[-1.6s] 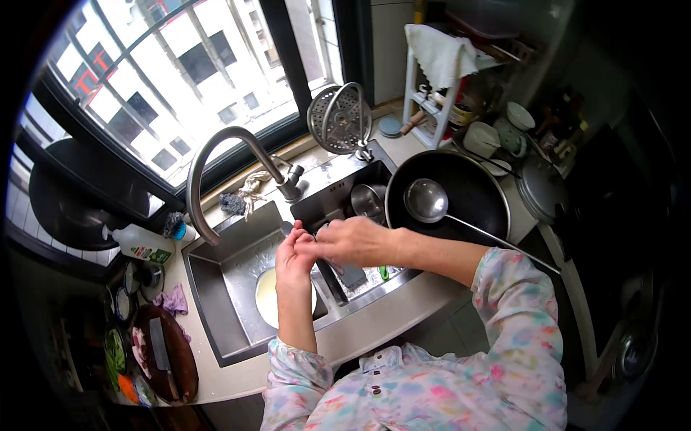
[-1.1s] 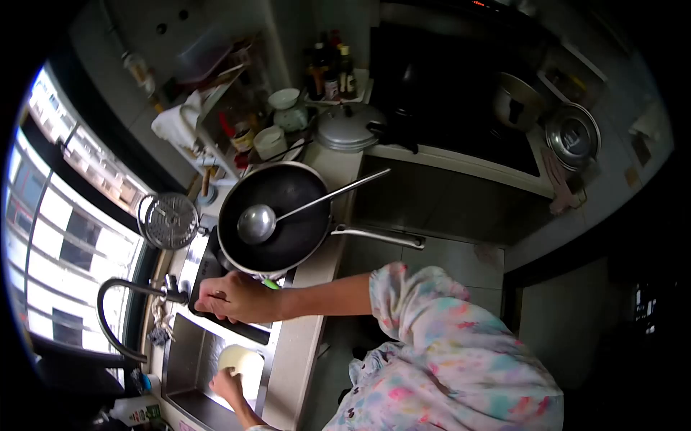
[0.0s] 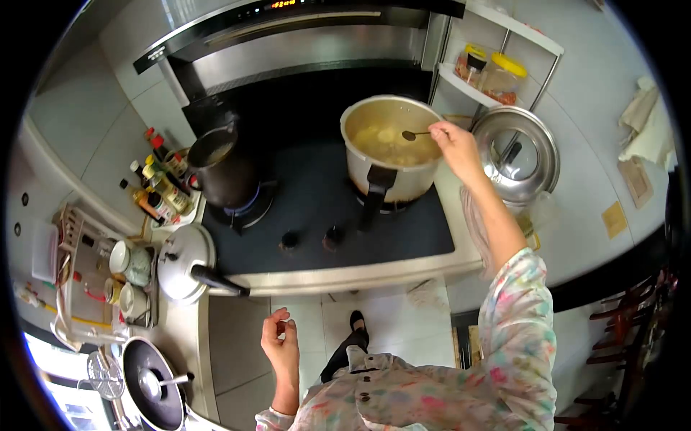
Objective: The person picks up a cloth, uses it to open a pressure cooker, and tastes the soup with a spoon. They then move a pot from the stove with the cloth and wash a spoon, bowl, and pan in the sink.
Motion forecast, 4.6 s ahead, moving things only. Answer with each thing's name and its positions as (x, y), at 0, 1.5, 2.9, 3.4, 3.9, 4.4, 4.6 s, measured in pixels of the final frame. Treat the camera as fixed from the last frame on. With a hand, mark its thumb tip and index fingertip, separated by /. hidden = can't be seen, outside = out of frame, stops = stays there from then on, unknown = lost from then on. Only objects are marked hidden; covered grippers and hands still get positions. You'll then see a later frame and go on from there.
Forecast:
long-handled small metal spoon: (421, 134) (384, 119) (417, 126) (400, 129) (383, 133) (423, 135) (414, 145)
left hand: (289, 325)/(285, 315) (371, 205)/(366, 199) stops
right hand: (435, 129)/(432, 127) (393, 113)/(392, 117) (416, 115)/(417, 124) (402, 120)/(404, 122) (383, 124)/(383, 131) (430, 128)/(430, 132) (419, 139)/(419, 140)

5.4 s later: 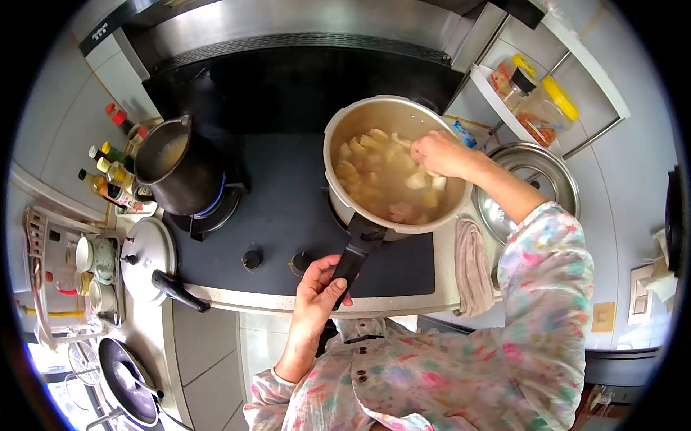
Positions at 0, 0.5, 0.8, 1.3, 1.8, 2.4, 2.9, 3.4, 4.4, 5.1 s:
long-handled small metal spoon: (405, 168) (396, 153) (400, 163) (407, 182) (412, 142) (397, 154) (392, 154) (395, 150) (427, 160) (426, 180)
left hand: (344, 280)/(342, 258) (345, 280)/(343, 258) (343, 280)/(342, 259) (342, 279)/(342, 259) (342, 279)/(340, 259) (342, 278)/(341, 258) (345, 277)/(342, 258) (344, 278)/(342, 258) (313, 293)/(323, 285) (324, 307)/(327, 299)
right hand: (420, 157)/(420, 158) (406, 137)/(402, 144) (390, 133)/(391, 136) (422, 173)/(417, 173) (429, 123)/(425, 129) (421, 136)/(415, 140) (412, 139)/(405, 144) (414, 141)/(410, 144) (451, 143)/(446, 147) (470, 152)/(463, 156)

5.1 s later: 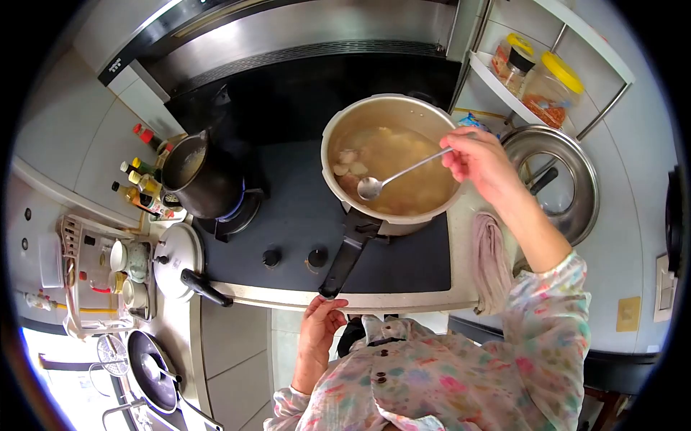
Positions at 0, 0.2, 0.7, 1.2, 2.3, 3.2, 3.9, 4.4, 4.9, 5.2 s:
long-handled small metal spoon: (410, 169) (424, 211) (549, 376) (531, 370) hidden (402, 137) (413, 145) (445, 204) (540, 357) (563, 374)
left hand: (330, 299)/(335, 293) (334, 298)/(337, 293) (343, 293)/(348, 289) (341, 298)/(347, 292) (347, 266)/(343, 242) stops
right hand: (451, 136)/(447, 142) (493, 144)/(485, 154) (640, 285)/(635, 272) (631, 244)/(627, 254) (422, 148)/(424, 150) (420, 114)/(419, 122) (450, 122)/(445, 127) (515, 139)/(506, 157) (616, 265)/(618, 258) (620, 309)/(621, 288)

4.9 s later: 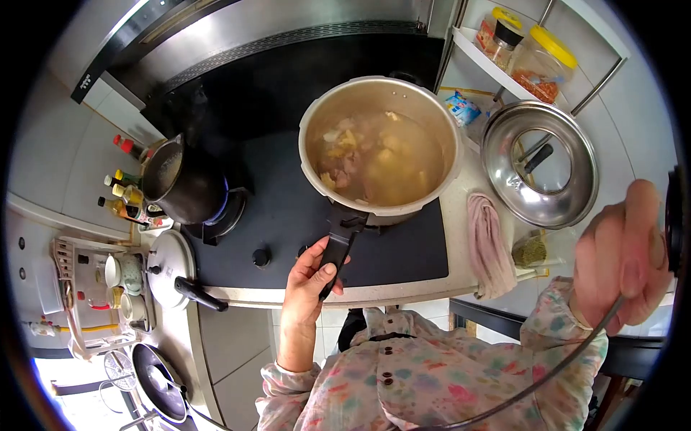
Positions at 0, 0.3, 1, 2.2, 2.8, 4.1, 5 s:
long-handled small metal spoon: (545, 378) (569, 391) (507, 222) (399, 144) (381, 128) (415, 120) (385, 131)
right hand: (636, 275)/(636, 263) (634, 322)/(636, 295) (588, 131)/(584, 157) (389, 134)/(397, 136) (392, 105)/(391, 114) (436, 100)/(433, 108) (423, 102)/(419, 109)

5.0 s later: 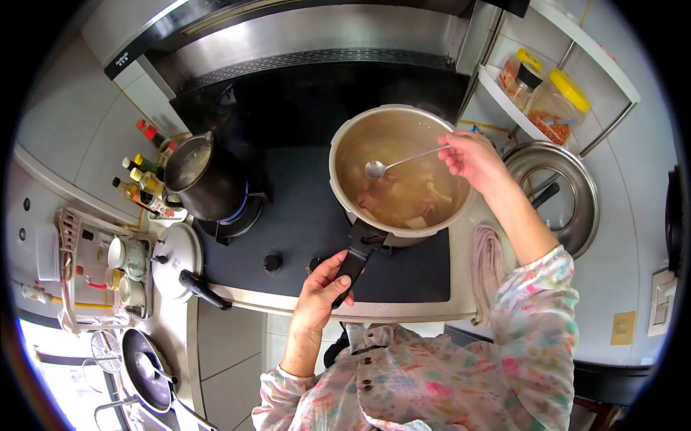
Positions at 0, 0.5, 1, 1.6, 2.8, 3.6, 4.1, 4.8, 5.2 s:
long-handled small metal spoon: (410, 158) (454, 244) (481, 337) (538, 378) (438, 192) (197, 372) (197, 365) (204, 369) (211, 375)
left hand: (349, 277)/(349, 253) (311, 290)/(334, 286) (379, 305)/(395, 302) (383, 314)/(399, 311) (361, 341)/(374, 331) (195, 367)/(203, 356) (199, 362)/(206, 358) (206, 366)/(213, 361) (212, 372)/(221, 367)
right hand: (448, 136)/(443, 142) (527, 186)/(518, 199) (582, 241)/(570, 264) (617, 295)/(603, 322) (500, 185)/(491, 188) (216, 331)/(212, 315) (225, 274)/(226, 265) (201, 307)/(206, 292) (189, 310)/(194, 306)

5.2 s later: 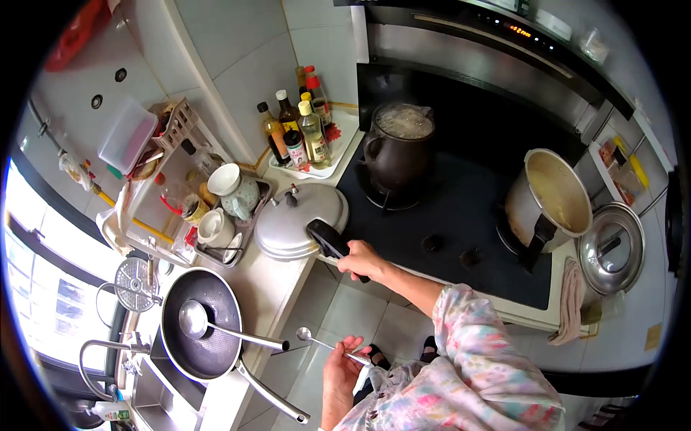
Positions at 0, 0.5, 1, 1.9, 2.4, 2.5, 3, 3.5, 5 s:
long-handled small metal spoon: (333, 348) (360, 340) (378, 328) (411, 303) (444, 310) (452, 308) (465, 305) (472, 293) outside
pressure cooker lid with black handle: (301, 220) (248, 239) (287, 207) (472, 155) (576, 187) (577, 191) (569, 192) (564, 193) hidden
left hand: (336, 344)/(352, 339) (364, 335)/(380, 332) (383, 297)/(394, 294) (415, 301)/(427, 302) (448, 308)/(459, 307) (456, 307)/(467, 306) (471, 305)/(480, 303) (482, 293)/(491, 290) outside
right hand: (341, 264)/(346, 262) (385, 310)/(381, 292) (413, 287)/(410, 271) (524, 287)/(529, 265) (585, 273)/(586, 265) (584, 271)/(588, 268) (575, 258)/(574, 259) (550, 294)/(544, 297) (172, 423)/(172, 415)

